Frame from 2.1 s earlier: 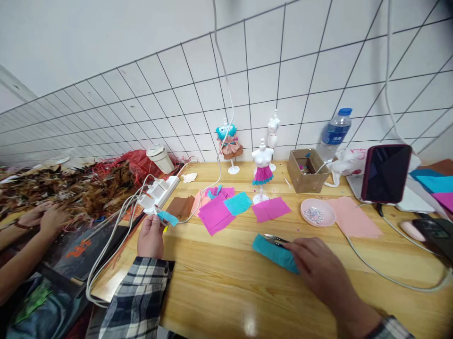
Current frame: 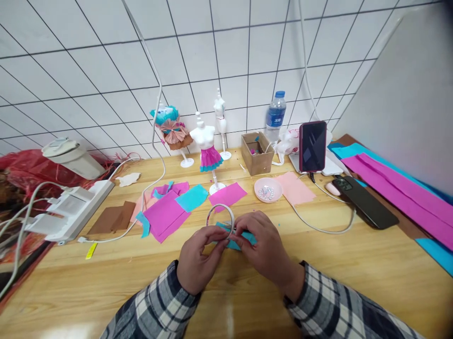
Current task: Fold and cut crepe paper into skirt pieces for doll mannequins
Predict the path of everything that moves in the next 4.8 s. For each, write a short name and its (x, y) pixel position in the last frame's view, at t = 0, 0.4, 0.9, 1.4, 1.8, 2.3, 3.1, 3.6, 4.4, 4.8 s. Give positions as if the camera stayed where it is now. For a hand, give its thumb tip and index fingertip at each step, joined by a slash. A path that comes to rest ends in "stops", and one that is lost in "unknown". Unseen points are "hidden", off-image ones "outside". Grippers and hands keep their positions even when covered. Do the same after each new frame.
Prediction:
thin white tape roll: (220, 221) (220, 225) (194, 236) (199, 234) (194, 247) (188, 260) (188, 301) (181, 316) (140, 255) (140, 255)
left hand: (225, 243)/(225, 233) (224, 242)/(221, 227) (195, 242)/(203, 230) (204, 243)/(209, 227) (201, 249)/(200, 217) (192, 267)/(191, 235) (192, 313)/(197, 285) (197, 319)/(199, 303) (196, 238)/(202, 234) (214, 235)/(215, 234)
right hand: (232, 235)/(237, 237) (236, 229)/(233, 232) (260, 244)/(262, 249) (262, 246)/(261, 251) (262, 247)/(259, 250) (264, 260)/(263, 262) (208, 320)/(206, 315) (207, 322)/(206, 328) (219, 248)/(227, 235) (221, 240)/(224, 236)

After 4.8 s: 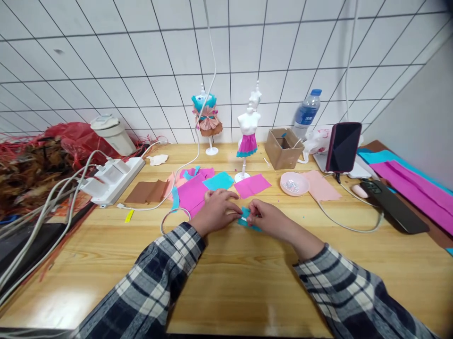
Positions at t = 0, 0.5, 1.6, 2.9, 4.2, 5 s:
thin white tape roll: (176, 222) (176, 222) (176, 222) (176, 222) (176, 222) (211, 239)
left hand: (240, 215)/(241, 215) (238, 217)/(240, 213) (238, 221)/(240, 212) (235, 218)/(239, 211) (244, 248)/(253, 213) (211, 259)/(216, 252)
right hand: (249, 220)/(253, 216) (245, 218)/(247, 216) (242, 224)/(248, 218) (264, 228)/(270, 224) (288, 234)/(275, 219) (267, 254)/(256, 233)

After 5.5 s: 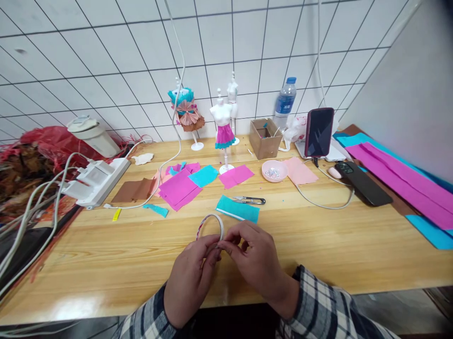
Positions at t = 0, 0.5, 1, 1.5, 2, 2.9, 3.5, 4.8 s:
thin white tape roll: (210, 231) (210, 231) (223, 260) (230, 255) (232, 254) (229, 201) (223, 197) (219, 197)
left hand: (217, 251)/(222, 239) (217, 253)/(224, 242) (216, 271)/(228, 256) (221, 278)/(231, 278) (225, 279)/(239, 258) (215, 204)/(231, 209) (229, 212)/(236, 208) (231, 210)/(234, 201)
right hand: (222, 241)/(226, 242) (223, 246)/(227, 248) (234, 252)/(226, 242) (245, 235)/(239, 236) (241, 229)/(237, 230) (242, 202)/(241, 200) (232, 208)/(232, 201) (233, 203)/(233, 200)

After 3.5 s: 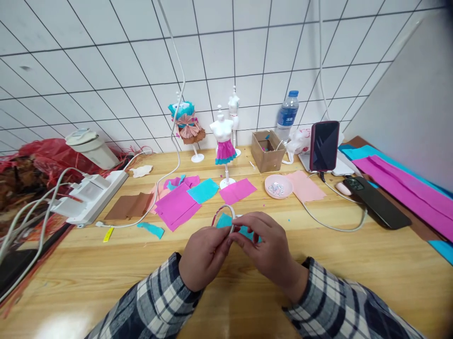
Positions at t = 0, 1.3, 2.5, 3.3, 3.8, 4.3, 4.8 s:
thin white tape roll: (224, 221) (219, 221) (218, 219) (186, 201) (190, 209) stops
left hand: (230, 239)/(238, 233) (232, 235)/(235, 223) (228, 232)/(224, 238) (199, 210)/(201, 208) (247, 260)/(254, 247) stops
right hand: (234, 235)/(233, 226) (234, 227)/(234, 223) (242, 224)/(242, 203) (253, 232)/(248, 234) (260, 242)/(266, 236) (260, 243)/(263, 240) (262, 242)/(263, 243)

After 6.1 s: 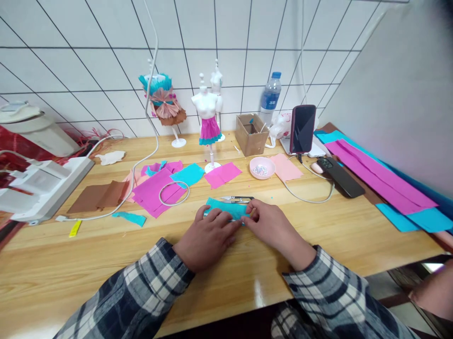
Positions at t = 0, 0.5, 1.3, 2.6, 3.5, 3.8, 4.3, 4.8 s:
long teal crepe paper rectangle: (229, 209) (229, 209) (229, 209) (229, 209) (221, 213) (222, 230) (246, 255) (224, 215)
black thread snips: (239, 200) (239, 200) (239, 200) (243, 200) (240, 189) (240, 199) (257, 185) (246, 201)
left hand: (235, 238)/(243, 224) (236, 240)/(244, 224) (240, 236)/(245, 220) (243, 222)/(239, 225) (206, 189)/(215, 198) (222, 204)/(218, 199) (246, 283)/(245, 262) (225, 215)/(226, 220)
right hand: (247, 218)/(248, 215) (253, 215)/(250, 211) (258, 225)/(249, 214) (260, 203)/(251, 197) (237, 196)/(242, 198) (233, 210)/(231, 195) (248, 191)/(244, 190) (232, 214)/(229, 203)

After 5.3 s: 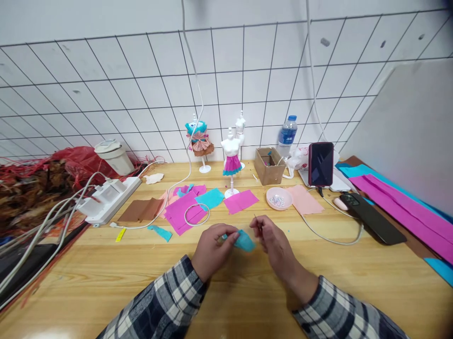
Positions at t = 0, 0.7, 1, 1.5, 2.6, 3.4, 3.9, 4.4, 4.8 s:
long teal crepe paper rectangle: (241, 241) (237, 239) (239, 239) (239, 240) (225, 250) (234, 240) (235, 234) (237, 238) (236, 243)
black thread snips: (258, 228) (244, 231) (244, 231) (244, 231) (255, 226) hidden hidden hidden hidden
left hand: (239, 234)/(240, 236) (237, 232)/(237, 233) (239, 233)/(240, 235) (240, 234)/(240, 234) (218, 234)/(208, 245) (216, 222)/(225, 225) (220, 228)/(221, 230) (225, 230)/(223, 235) (225, 232)/(222, 237)
right hand: (257, 227)/(251, 229) (247, 233)/(249, 245) (246, 233)/(248, 244) (246, 233)/(249, 245) (257, 228)/(253, 222) (244, 229)/(249, 230) (251, 222)/(253, 224) (251, 224)/(251, 223) (249, 226)/(248, 227)

